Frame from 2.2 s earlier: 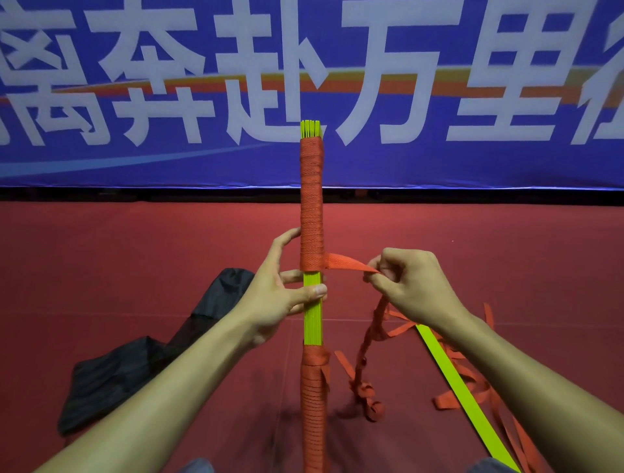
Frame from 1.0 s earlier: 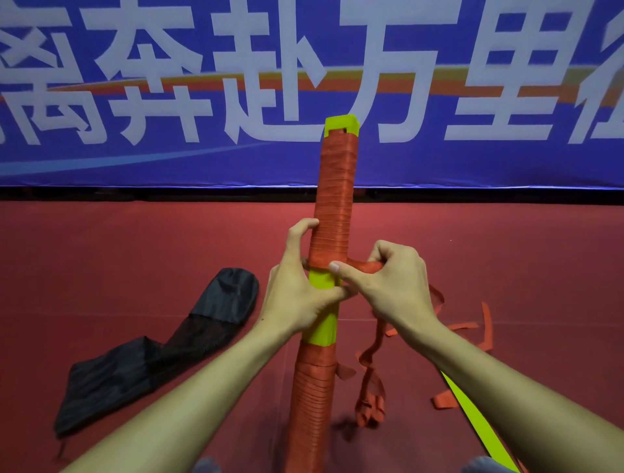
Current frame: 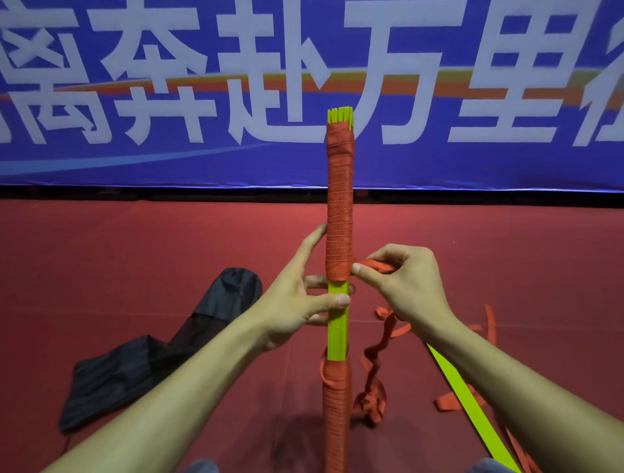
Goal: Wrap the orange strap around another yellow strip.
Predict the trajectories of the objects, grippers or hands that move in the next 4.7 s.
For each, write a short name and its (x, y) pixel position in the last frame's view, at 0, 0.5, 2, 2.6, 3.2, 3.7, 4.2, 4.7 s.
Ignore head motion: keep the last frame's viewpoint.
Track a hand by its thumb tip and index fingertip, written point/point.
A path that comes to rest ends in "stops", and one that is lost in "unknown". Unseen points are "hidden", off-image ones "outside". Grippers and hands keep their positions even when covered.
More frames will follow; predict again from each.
bundle of yellow strips wrapped in orange: (338, 302) (319, 289) (330, 295) (346, 300) (331, 296) (328, 293) stops
long orange strap: (390, 324) (385, 310) (381, 321) (390, 320) (382, 315) (382, 315) (384, 315) (386, 319)
left hand: (348, 300)/(336, 223) (330, 288)/(316, 217) (365, 285)/(329, 223) (353, 309)/(340, 226) (342, 303)/(328, 229) (338, 301)/(324, 229) (334, 299)/(320, 228) (349, 294)/(322, 224)
right hand: (351, 264)/(364, 270) (366, 272)/(374, 262) (340, 265)/(375, 275) (355, 266)/(363, 268) (366, 279)/(367, 261) (371, 276)/(390, 278) (365, 265)/(387, 274) (349, 269)/(371, 279)

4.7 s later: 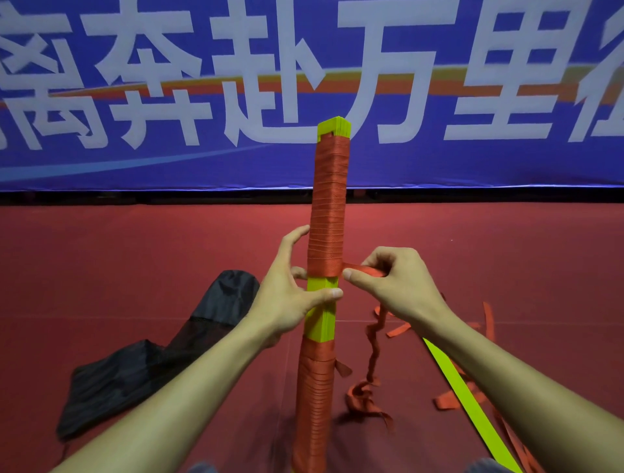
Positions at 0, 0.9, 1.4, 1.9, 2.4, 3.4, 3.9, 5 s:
bundle of yellow strips wrapped in orange: (322, 292) (337, 299) (325, 294) (324, 294) (311, 290) (312, 290) (316, 295) (333, 292)
left hand: (343, 295)/(315, 226) (344, 310)/(330, 232) (340, 303)/(320, 230) (336, 304)/(319, 233) (324, 299)/(306, 234) (335, 298)/(305, 233) (353, 293)/(326, 259) (343, 308)/(329, 238)
right hand: (342, 270)/(365, 279) (346, 267)/(353, 267) (355, 273)/(353, 264) (359, 277)/(384, 273) (368, 275)/(394, 276) (350, 273)/(369, 284) (329, 271)/(377, 283) (351, 262)/(379, 278)

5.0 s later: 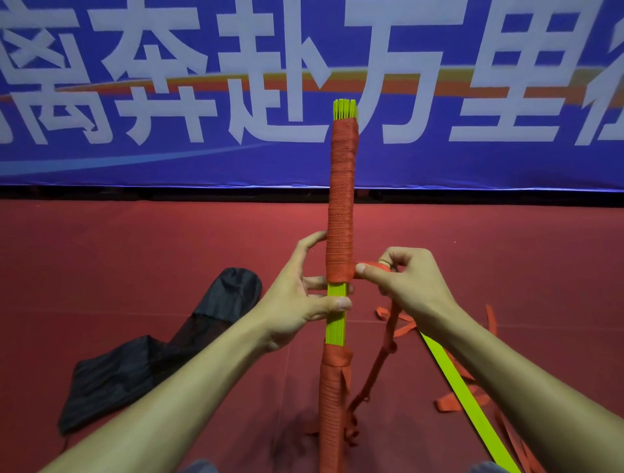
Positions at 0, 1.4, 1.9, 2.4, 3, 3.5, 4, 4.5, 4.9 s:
bundle of yellow strips wrapped in orange: (337, 292) (342, 289) (337, 284) (335, 279) (328, 285) (330, 285) (340, 279) (333, 274) (338, 279)
long orange strap: (394, 318) (387, 316) (377, 317) (375, 322) (378, 328) (383, 327) (376, 306) (374, 306) (370, 316)
left hand: (347, 307)/(335, 237) (348, 313)/(334, 243) (348, 301)/(332, 236) (355, 287)/(329, 226) (357, 299)/(322, 240) (340, 303)/(336, 257) (352, 305)/(332, 231) (347, 296)/(324, 233) (365, 300)/(333, 233)
right hand: (356, 261)/(384, 278) (352, 258)/(391, 275) (352, 257)/(385, 277) (340, 264)/(377, 280) (336, 266)/(376, 279) (340, 264)/(378, 277) (354, 256)/(398, 271) (349, 261)/(374, 275) (341, 264)/(376, 277)

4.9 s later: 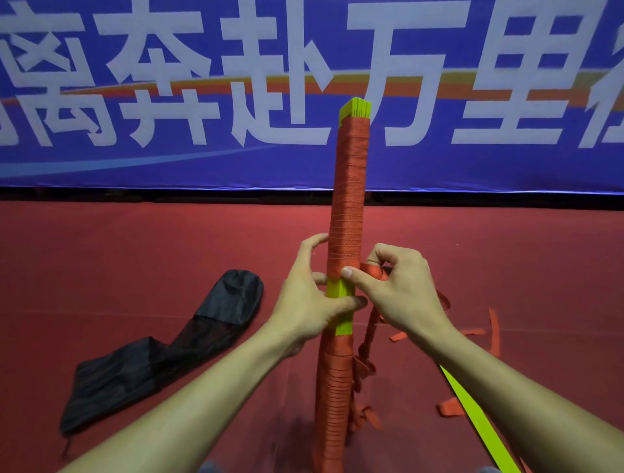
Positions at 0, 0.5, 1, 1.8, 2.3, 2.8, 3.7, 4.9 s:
bundle of yellow strips wrapped in orange: (341, 283) (333, 286) (332, 289) (343, 290) (326, 285) (320, 282) (332, 280) (348, 290)
long orange strap: (373, 320) (375, 323) (377, 323) (394, 319) (395, 316) (389, 316) (393, 331) (392, 328)
left hand: (368, 304)/(335, 236) (365, 310)/(335, 251) (360, 312)/(345, 267) (353, 314)/(341, 247) (340, 305)/(324, 238) (333, 303)/(316, 241) (353, 289)/(328, 249) (360, 317)/(355, 258)
right hand: (344, 267)/(379, 281) (338, 270)/(379, 279) (341, 270)/(376, 278) (354, 271)/(386, 276) (365, 279)/(390, 277) (374, 281)/(399, 279) (341, 271)/(378, 284) (357, 276)/(366, 279)

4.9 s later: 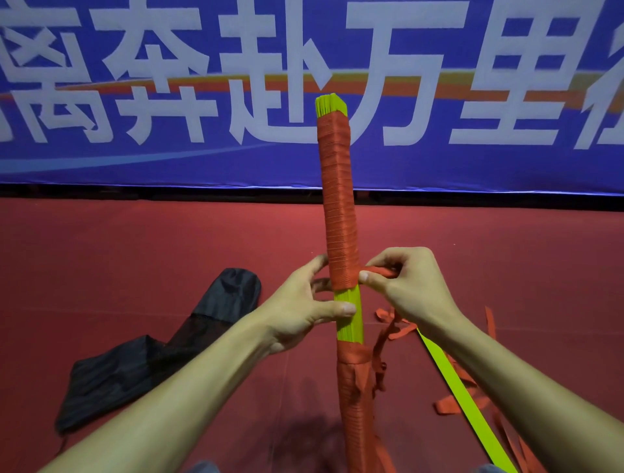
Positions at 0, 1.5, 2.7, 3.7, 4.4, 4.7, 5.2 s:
bundle of yellow strips wrapped in orange: (346, 288) (335, 280) (349, 275) (329, 273) (344, 278) stops
long orange strap: (390, 326) (396, 325) (385, 317) (380, 312) (376, 318) stops
left hand: (358, 315)/(353, 256) (351, 300)/(334, 260) (351, 307)/(341, 257) (342, 298)/(317, 251) (348, 309)/(347, 263) (351, 312)/(341, 256) (352, 307)/(342, 258)
right hand: (355, 274)/(364, 277) (357, 272)/(370, 278) (360, 258)/(364, 262) (356, 266)/(382, 281) (356, 267)/(385, 279) (358, 265)/(388, 277) (363, 266)/(381, 282)

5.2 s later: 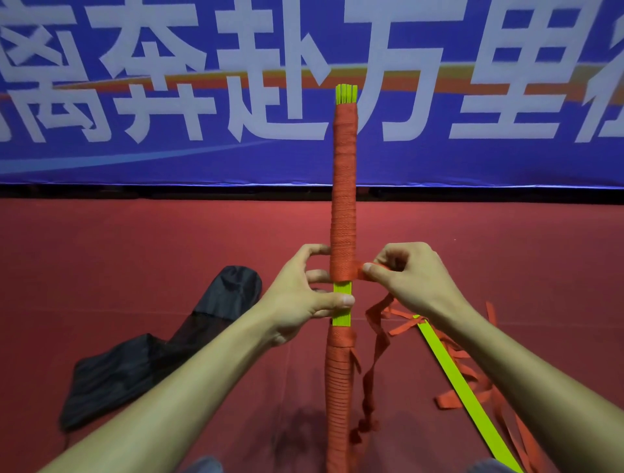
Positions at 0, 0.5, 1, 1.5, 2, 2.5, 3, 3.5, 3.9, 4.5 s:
bundle of yellow strips wrapped in orange: (342, 273) (342, 269) (343, 267) (340, 265) (324, 262) (325, 266) (327, 265) (339, 262) (338, 263) (335, 273)
long orange strap: (375, 312) (382, 313) (383, 308) (377, 303) (393, 310) (394, 308) (401, 317) (377, 321) (372, 322) (369, 320)
left hand: (352, 303)/(341, 254) (358, 295)/(338, 252) (353, 300)/(343, 260) (345, 304)/(336, 250) (327, 299)/(320, 252) (328, 301)/(321, 254) (331, 301)/(322, 256) (359, 291)/(323, 254) (365, 286)/(333, 253) (353, 312)/(346, 266)
right hand: (362, 261)/(380, 278) (346, 265)/(368, 278) (352, 260)/(377, 270) (357, 257)/(370, 262) (379, 266)/(391, 265) (368, 262)/(384, 268) (367, 265)/(387, 276) (339, 266)/(375, 278) (336, 261)/(367, 274) (341, 270)/(370, 277)

